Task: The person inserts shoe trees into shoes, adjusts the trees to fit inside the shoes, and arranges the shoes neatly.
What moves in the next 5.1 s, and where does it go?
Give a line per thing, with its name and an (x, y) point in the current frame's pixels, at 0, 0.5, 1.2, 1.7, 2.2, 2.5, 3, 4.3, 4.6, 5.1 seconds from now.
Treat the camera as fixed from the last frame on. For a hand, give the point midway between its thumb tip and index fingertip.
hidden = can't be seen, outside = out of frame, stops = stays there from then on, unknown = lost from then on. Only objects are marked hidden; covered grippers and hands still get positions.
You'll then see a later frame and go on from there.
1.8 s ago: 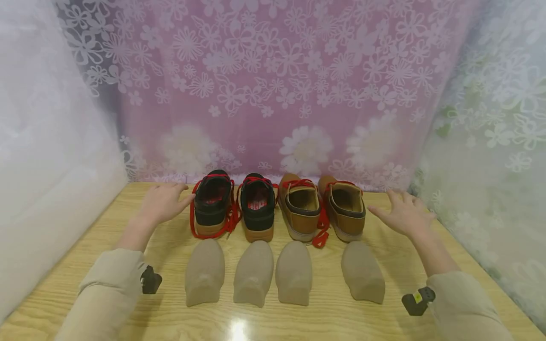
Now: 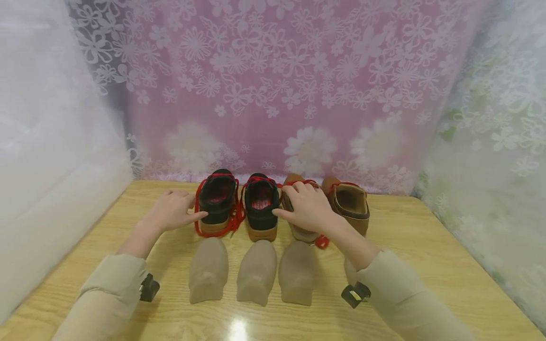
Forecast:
left hand: (204, 215) (199, 220) (205, 239) (208, 253) (215, 265) (216, 276) (221, 279) (225, 278) (221, 275) (215, 275)
right hand: (284, 201) (256, 197) (228, 198) (225, 202) stops

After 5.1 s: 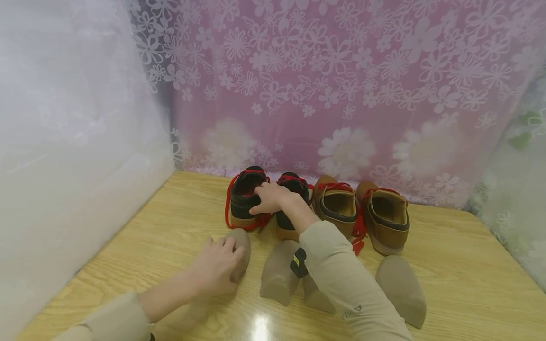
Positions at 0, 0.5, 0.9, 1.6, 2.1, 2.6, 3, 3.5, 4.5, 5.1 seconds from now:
beige shoe tree: (236, 258) (236, 253) (233, 243) (229, 232) (229, 226) (225, 212) (229, 199) (230, 194) (238, 193) (243, 192)
left hand: (241, 270) (240, 265) (235, 254) (232, 242) (232, 237) (229, 223) (233, 207) (233, 203) (242, 202) (248, 197)

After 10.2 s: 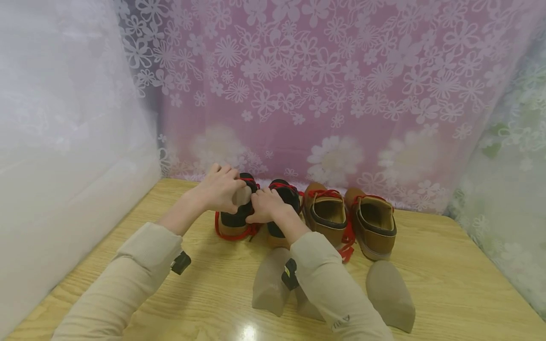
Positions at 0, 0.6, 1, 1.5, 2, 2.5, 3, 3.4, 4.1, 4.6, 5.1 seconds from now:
left hand: (247, 199) (248, 199) (247, 196) (247, 194) stops

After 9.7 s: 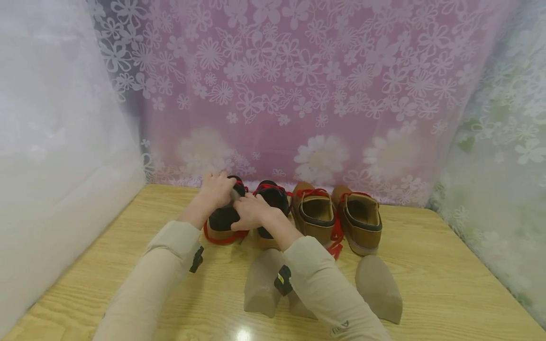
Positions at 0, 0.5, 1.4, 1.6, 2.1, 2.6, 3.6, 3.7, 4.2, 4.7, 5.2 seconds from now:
left hand: (239, 190) (238, 189) (239, 189) (239, 189) (239, 188) (239, 188) (241, 189) (241, 189) (240, 190) (242, 193) (246, 199)
right hand: (239, 218) (240, 218) (239, 218) (238, 218) (238, 219) (237, 219) (237, 219) (237, 219) (242, 217) (251, 220) (271, 211)

